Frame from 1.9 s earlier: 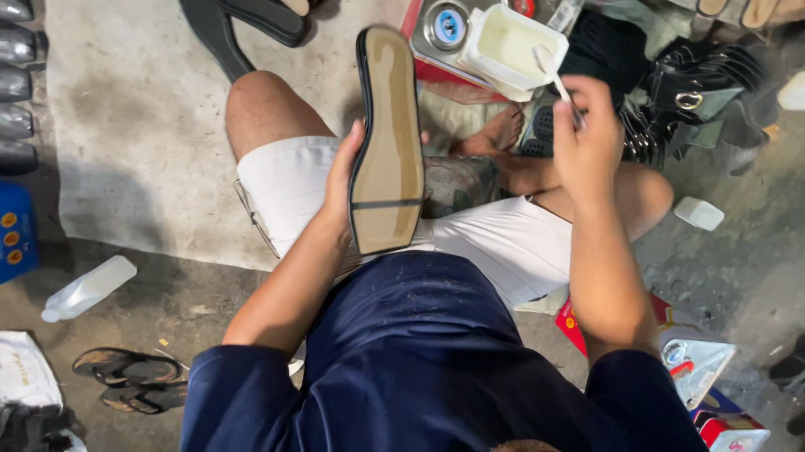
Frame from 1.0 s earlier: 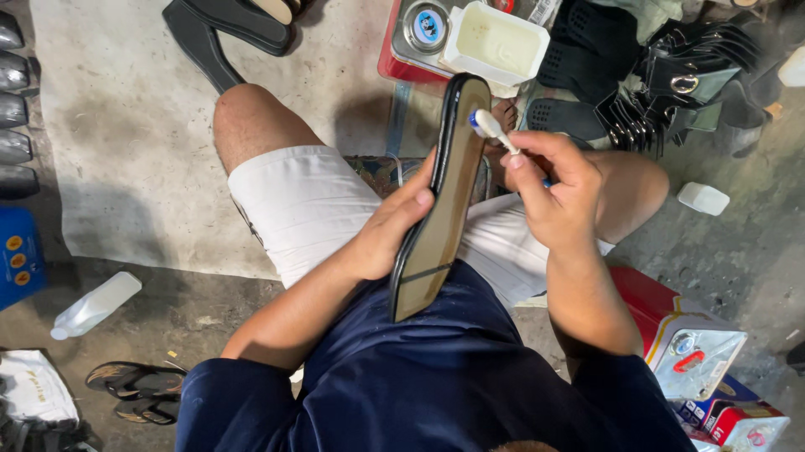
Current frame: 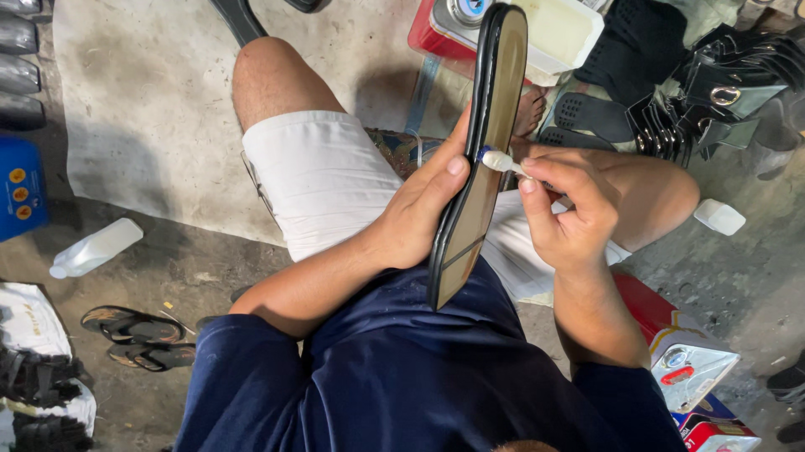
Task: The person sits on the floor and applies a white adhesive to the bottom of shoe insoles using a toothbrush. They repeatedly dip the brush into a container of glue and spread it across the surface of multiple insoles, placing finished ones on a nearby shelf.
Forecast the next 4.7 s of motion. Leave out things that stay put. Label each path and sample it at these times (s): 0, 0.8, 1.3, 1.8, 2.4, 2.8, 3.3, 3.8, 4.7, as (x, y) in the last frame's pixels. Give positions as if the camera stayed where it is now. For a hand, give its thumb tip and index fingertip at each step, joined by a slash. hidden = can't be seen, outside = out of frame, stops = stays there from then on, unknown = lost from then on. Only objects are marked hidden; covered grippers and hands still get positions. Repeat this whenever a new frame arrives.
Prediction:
white and blue toothbrush: (522, 172) (495, 222) (541, 170) (496, 206) (601, 64) (513, 177) (492, 189) (490, 199) (488, 212)
tan insole with black edging: (482, 161) (466, 129) (507, 164) (440, 120) (428, 107) (468, 103) (479, 112) (485, 119) (479, 148)
left hand: (461, 162)/(478, 101) (446, 114)/(443, 54) (476, 152)/(495, 96) (409, 97)/(451, 81) (391, 95)/(433, 80) (439, 97)/(459, 57) (449, 110)/(472, 62) (449, 101)/(482, 70) (458, 112)/(501, 140)
right hand: (525, 174)/(531, 164) (504, 218)/(507, 212) (550, 169)/(553, 156) (521, 193)/(516, 187) (610, 85)/(604, 70) (523, 181)/(527, 170) (499, 190)/(502, 181) (500, 200)/(500, 193) (495, 203)/(493, 199)

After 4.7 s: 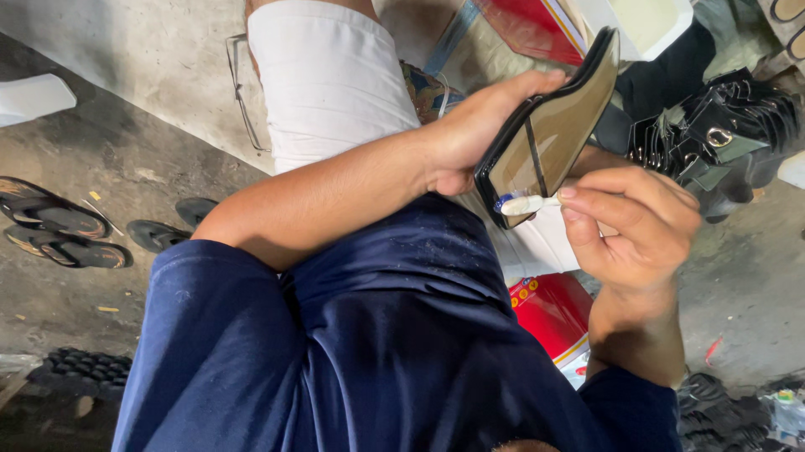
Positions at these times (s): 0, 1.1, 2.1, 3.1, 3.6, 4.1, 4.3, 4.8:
white and blue toothbrush: (556, 201) (606, 145) (661, 209) outside (749, 205) (743, 230) outside (716, 49)
tan insole with black edging: (556, 126) (575, 121) (620, 133) (559, 21) hidden hidden hidden hidden
tan insole with black edging: hidden hidden hidden (682, 136) (632, 170) (635, 190) (651, 126) (524, 2)
left hand: (553, 76)/(579, 124) (523, 74)/(574, 58) (669, 241)/(663, 76) outside unknown
right hand: (566, 194)/(569, 189) (602, 163)/(614, 155) (609, 228)/(668, 138) outside/(789, 41) (728, 199)/(713, 132) (714, 206)/(703, 170) (752, 178)/(753, 89) (699, 55)/(726, 36)

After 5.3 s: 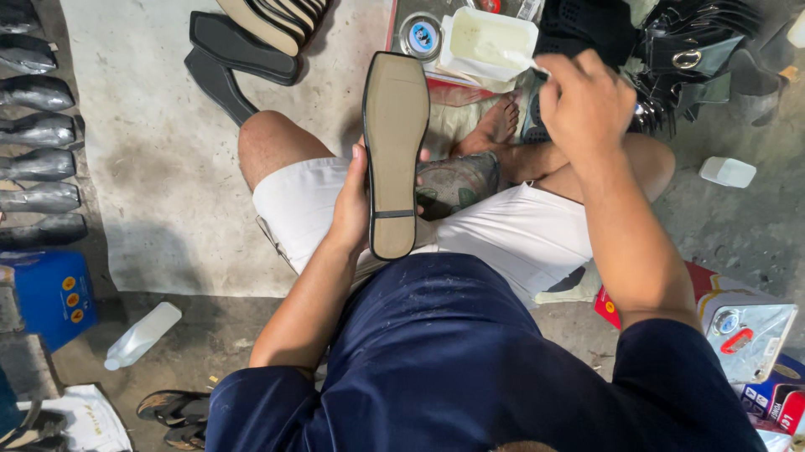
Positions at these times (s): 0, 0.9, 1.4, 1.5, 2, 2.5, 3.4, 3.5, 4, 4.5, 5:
white and blue toothbrush: (537, 67) (507, 145) (486, 177) (484, 183) (477, 209) (477, 218) (467, 227) (469, 231) (601, 136) (535, 99) (557, 112)
tan insole with black edging: (395, 153) (465, 187) (460, 169) (460, 167) (449, 152) (430, 139) (440, 140) (438, 139) (441, 190) (374, 133) (402, 152)
left hand: (354, 146)/(398, 131) (435, 205)/(467, 159) (418, 187)/(458, 145) (416, 183)/(453, 140) (405, 158)/(440, 123) (389, 139)/(432, 110) (397, 125)/(461, 144) (397, 125)/(462, 145) (403, 159)/(466, 184) (375, 137)/(331, 101) (405, 162)/(369, 103)
right hand: (554, 84)/(542, 71) (512, 147)/(513, 135) (497, 178)/(494, 171) (495, 183)/(492, 176) (484, 209)/(483, 204) (483, 216)/(482, 210) (477, 224)/(468, 222) (480, 226)/(472, 225) (556, 150)/(549, 134) (533, 107)/(538, 92) (558, 107)/(549, 96)

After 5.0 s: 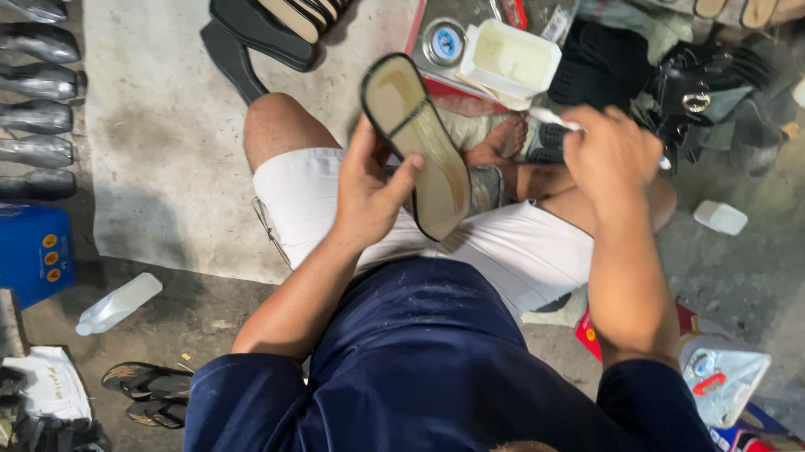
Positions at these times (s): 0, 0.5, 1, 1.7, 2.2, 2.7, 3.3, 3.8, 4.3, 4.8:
white and blue toothbrush: (574, 127) (522, 166) (518, 164) (521, 161) (643, 187) (533, 209) (540, 74) (549, 148) (502, 188) (516, 177)
tan insole with black edging: (419, 147) (476, 164) (487, 155) (473, 181) (446, 141) (426, 101) (408, 166) (438, 185) (456, 206) (466, 210)
left hand: (421, 157)/(392, 92) (471, 197)/(457, 134) (475, 203)/(469, 134) (473, 216)/(450, 123) (427, 136)/(410, 73) (382, 119)/(408, 62) (381, 141)/(417, 134) (412, 175)/(441, 136) (433, 200)/(459, 162) (442, 212)/(470, 168)
right hand: (574, 122)/(567, 109) (525, 170)/(532, 155) (521, 171)/(530, 161) (528, 157)/(533, 151) (586, 202)/(583, 171) (484, 219)/(477, 196) (552, 94)/(542, 77) (550, 158)/(546, 141) (514, 186)/(512, 175) (526, 184)/(527, 172)

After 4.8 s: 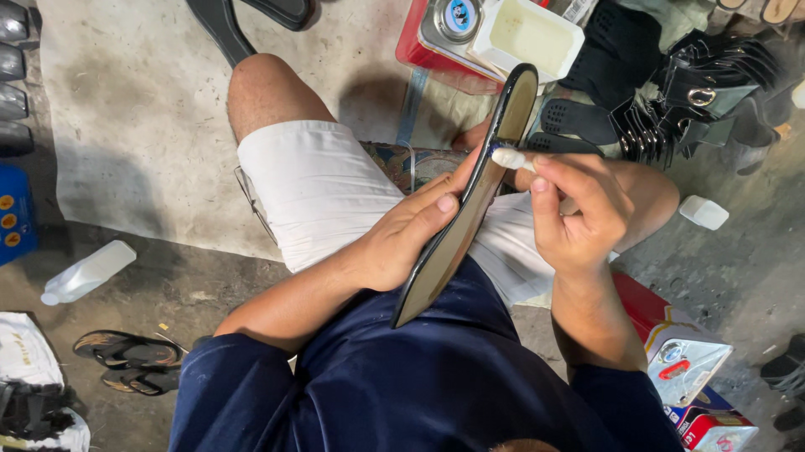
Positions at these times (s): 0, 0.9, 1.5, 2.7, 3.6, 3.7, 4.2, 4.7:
white and blue toothbrush: (531, 166) (503, 196) (479, 234) (573, 40) (494, 172) (486, 183) (474, 205) (466, 205)
tan insole with black edging: (475, 198) (476, 168) (455, 150) (426, 125) (476, 130) (475, 130) (469, 124) (469, 134)
left hand: (451, 201)/(481, 152) (442, 173)/(465, 114) (431, 140)/(438, 84) (396, 108)/(448, 112) (447, 116)/(473, 78) (445, 115)/(471, 76) (433, 103)/(465, 79) (446, 109)/(491, 135)
right hand: (541, 174)/(545, 161) (507, 197)/(511, 187) (484, 231)/(485, 223) (584, 54)/(573, 38) (503, 179)/(501, 168) (499, 184)/(496, 176) (485, 203)/(481, 198) (481, 204)/(473, 199)

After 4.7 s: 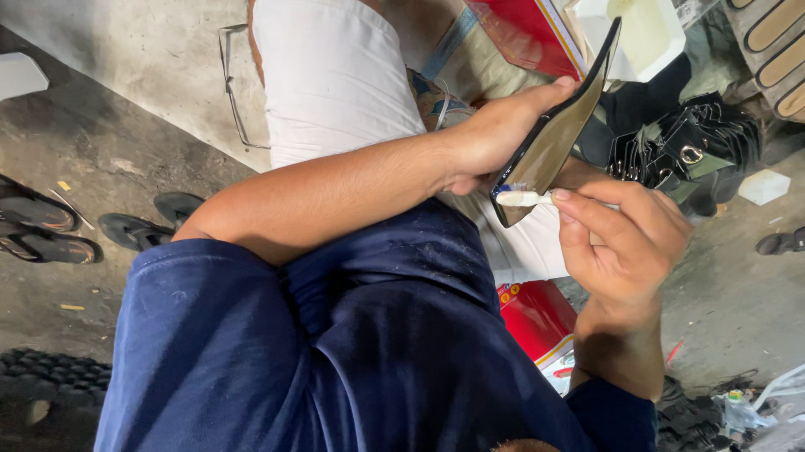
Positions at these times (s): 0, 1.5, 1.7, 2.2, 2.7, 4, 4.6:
white and blue toothbrush: (548, 198) (609, 237) (588, 228) (586, 189) (623, 198) (651, 185) (650, 166)
tan insole with black edging: (563, 123) (577, 109) (576, 107) (583, 111) outside hidden hidden
left hand: (564, 84)/(578, 133) (559, 52)/(615, 109) (557, 43)/(623, 95) (550, 54)/(605, 90) (562, 112)/outside unknown
right hand: (563, 204)/(563, 197) (619, 242)/(629, 234) (602, 240)/(602, 232) (605, 209)/(607, 206) (625, 206)/(589, 183) (674, 185)/(630, 132) (672, 165)/(633, 115)

